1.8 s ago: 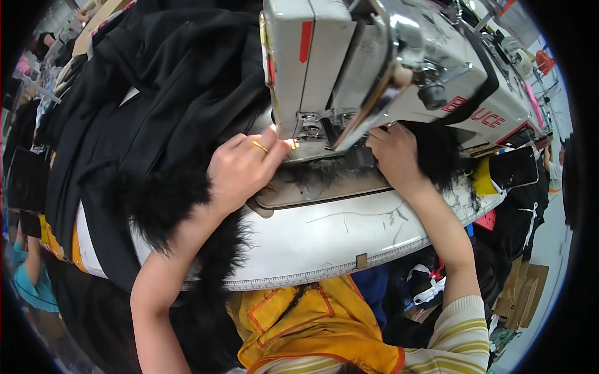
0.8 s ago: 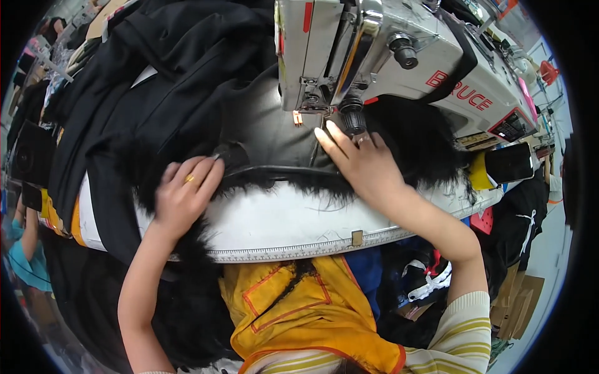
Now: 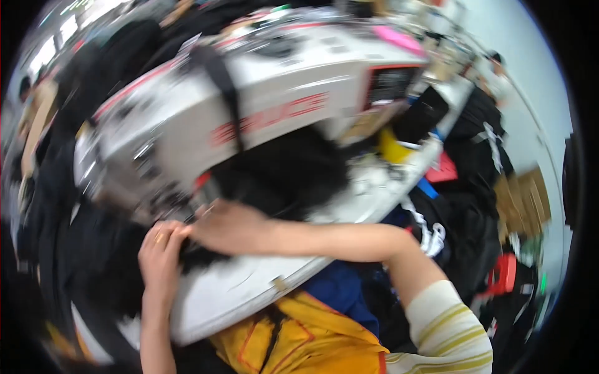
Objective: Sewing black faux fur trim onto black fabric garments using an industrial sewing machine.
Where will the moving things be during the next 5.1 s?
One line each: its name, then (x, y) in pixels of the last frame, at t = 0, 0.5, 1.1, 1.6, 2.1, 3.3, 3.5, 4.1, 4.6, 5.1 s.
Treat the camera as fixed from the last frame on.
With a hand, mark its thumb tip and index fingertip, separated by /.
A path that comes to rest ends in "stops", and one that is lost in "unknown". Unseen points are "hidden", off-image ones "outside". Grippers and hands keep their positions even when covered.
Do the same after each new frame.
black garment with faux fur trim: (126, 243) (129, 233) (141, 208) (138, 205) (125, 198) (137, 207) (130, 215) (129, 227) (143, 209) (140, 206)
left hand: (179, 243)/(184, 231) (165, 250)/(167, 244) (180, 239)/(183, 227) (181, 234)/(182, 222) (157, 218)/(155, 209) (175, 224)/(153, 215) (147, 255)/(136, 244) (166, 261)/(170, 247) (184, 229)/(188, 217) (158, 232)/(158, 223)
right hand: (204, 238)/(196, 228) (196, 235)/(194, 227) (231, 190)/(230, 190) (237, 190)/(242, 187) (229, 188)/(228, 189) (242, 233)/(202, 224) (230, 236)/(192, 230) (226, 221)/(194, 219) (258, 188)/(236, 184) (260, 186)/(231, 181)

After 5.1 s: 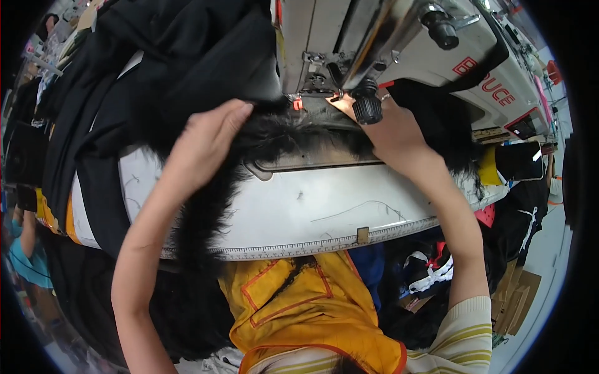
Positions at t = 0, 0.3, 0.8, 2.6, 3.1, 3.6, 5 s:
black garment with faux fur trim: (234, 79) (233, 74) (239, 97) (238, 94) (238, 90) (231, 93) (227, 83)
left hand: (247, 117)/(247, 109) (257, 132)/(246, 107) (267, 160)/(268, 135) (274, 145)/(279, 123) (278, 139)/(293, 120) (276, 146)/(284, 124) (269, 149)/(282, 112)
right hand: (378, 127)/(354, 106) (342, 90)/(348, 92) (340, 142)/(315, 119) (344, 141)/(323, 124) (342, 140)/(322, 123) (367, 124)/(360, 116) (355, 121)/(324, 110)

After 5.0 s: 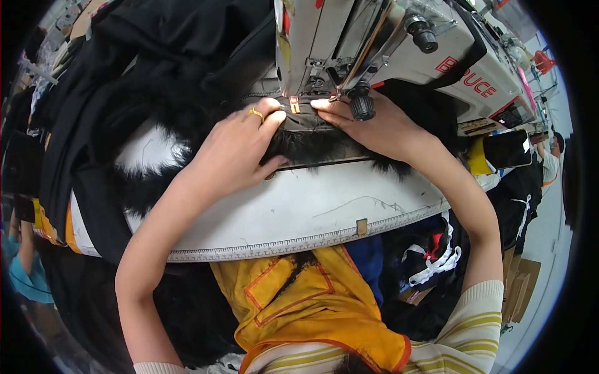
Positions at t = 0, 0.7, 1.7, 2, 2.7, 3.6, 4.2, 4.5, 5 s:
black garment with faux fur trim: (229, 89) (229, 98) (236, 87) (238, 85) (241, 81) (237, 81) (237, 76) (239, 70) (242, 78)
left hand: (271, 151)/(282, 115) (266, 169)/(294, 144) (269, 140)/(289, 120) (270, 143)/(286, 125) (267, 147)/(293, 133) (256, 138)/(274, 125) (261, 128)/(280, 118) (265, 126)/(284, 116) (253, 120)/(273, 115)
right hand: (351, 122)/(321, 113) (345, 130)/(310, 129) (363, 109)/(361, 103) (358, 107)/(358, 93) (346, 153)/(330, 139) (349, 141)/(308, 132) (380, 140)/(352, 121) (377, 136)/(350, 118) (347, 165)/(333, 144)

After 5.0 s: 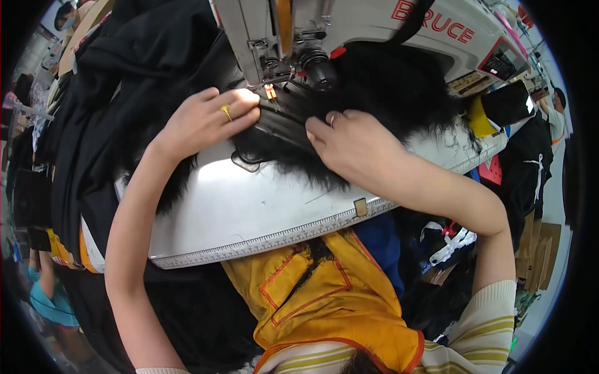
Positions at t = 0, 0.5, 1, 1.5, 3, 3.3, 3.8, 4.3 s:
left hand: (234, 118)/(252, 109) (236, 116)/(249, 110) (245, 130)/(261, 115) (253, 127)/(268, 109) (241, 138)/(267, 118) (235, 134)/(257, 105) (243, 135)/(264, 115) (251, 127)/(267, 109)
right hand: (337, 147)/(319, 127) (343, 132)/(303, 111) (357, 110)/(317, 106) (353, 100)/(319, 97) (366, 127)/(318, 133) (369, 137)/(317, 139) (378, 130)/(323, 127) (383, 124)/(331, 116)

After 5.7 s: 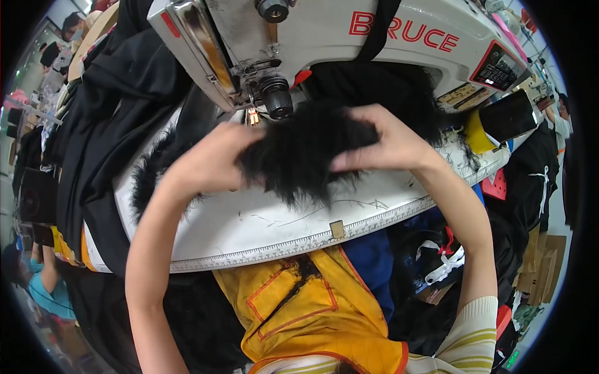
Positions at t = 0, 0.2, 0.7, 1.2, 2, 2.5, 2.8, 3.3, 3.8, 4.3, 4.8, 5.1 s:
black garment with faux fur trim: (201, 112) (201, 105) (205, 102) (209, 106) (207, 97) (207, 97) (207, 107) (210, 106) (211, 107) (214, 102) (216, 101) (214, 93)
left hand: (261, 176)/(268, 150) (269, 163)/(281, 140) (263, 143)/(277, 123) (242, 159)/(257, 145) (232, 144)/(240, 134) (232, 135)/(235, 127) (241, 157)/(248, 138) (234, 152)/(252, 135) (231, 148)/(249, 134) (236, 142)/(256, 127) (236, 138)/(251, 125) (237, 132)/(252, 121)
right hand: (332, 172)/(315, 140) (335, 125)/(329, 100) (341, 101)/(343, 79) (326, 158)/(292, 126) (332, 144)/(309, 124) (320, 141)/(312, 133) (338, 141)/(307, 119) (356, 145)/(319, 121) (321, 143)/(314, 115) (326, 140)/(317, 107) (323, 137)/(310, 106) (305, 154)/(287, 117)

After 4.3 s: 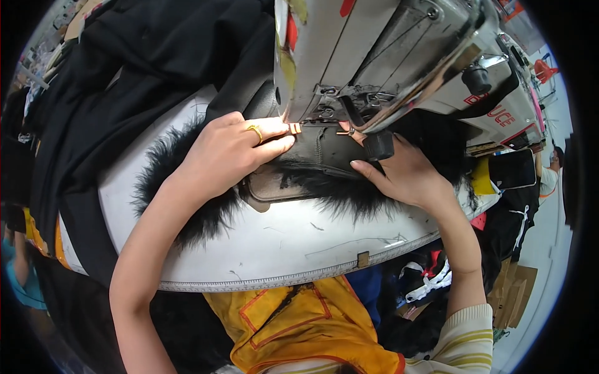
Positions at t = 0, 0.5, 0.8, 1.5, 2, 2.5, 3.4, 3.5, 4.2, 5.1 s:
black garment with faux fur trim: (243, 98) (247, 97) (248, 88) (239, 145) (255, 156) (243, 118) (229, 98) (228, 96) (255, 139) (246, 120)
left hand: (264, 152)/(290, 139) (265, 147)/(285, 136) (267, 140)/(287, 131) (125, 176)/(134, 154) (169, 201)/(177, 160) (252, 184)/(271, 164) (264, 149)/(278, 137) (265, 149)/(280, 138) (255, 185)/(276, 170) (271, 148)/(285, 139)
right hand: (359, 166)/(353, 128) (356, 162)/(346, 126) (335, 176)/(323, 133) (350, 190)/(326, 167) (334, 195)/(316, 162) (331, 177)/(305, 155) (362, 141)/(348, 124) (362, 141)/(347, 124) (377, 176)/(358, 153) (381, 148)/(351, 123)

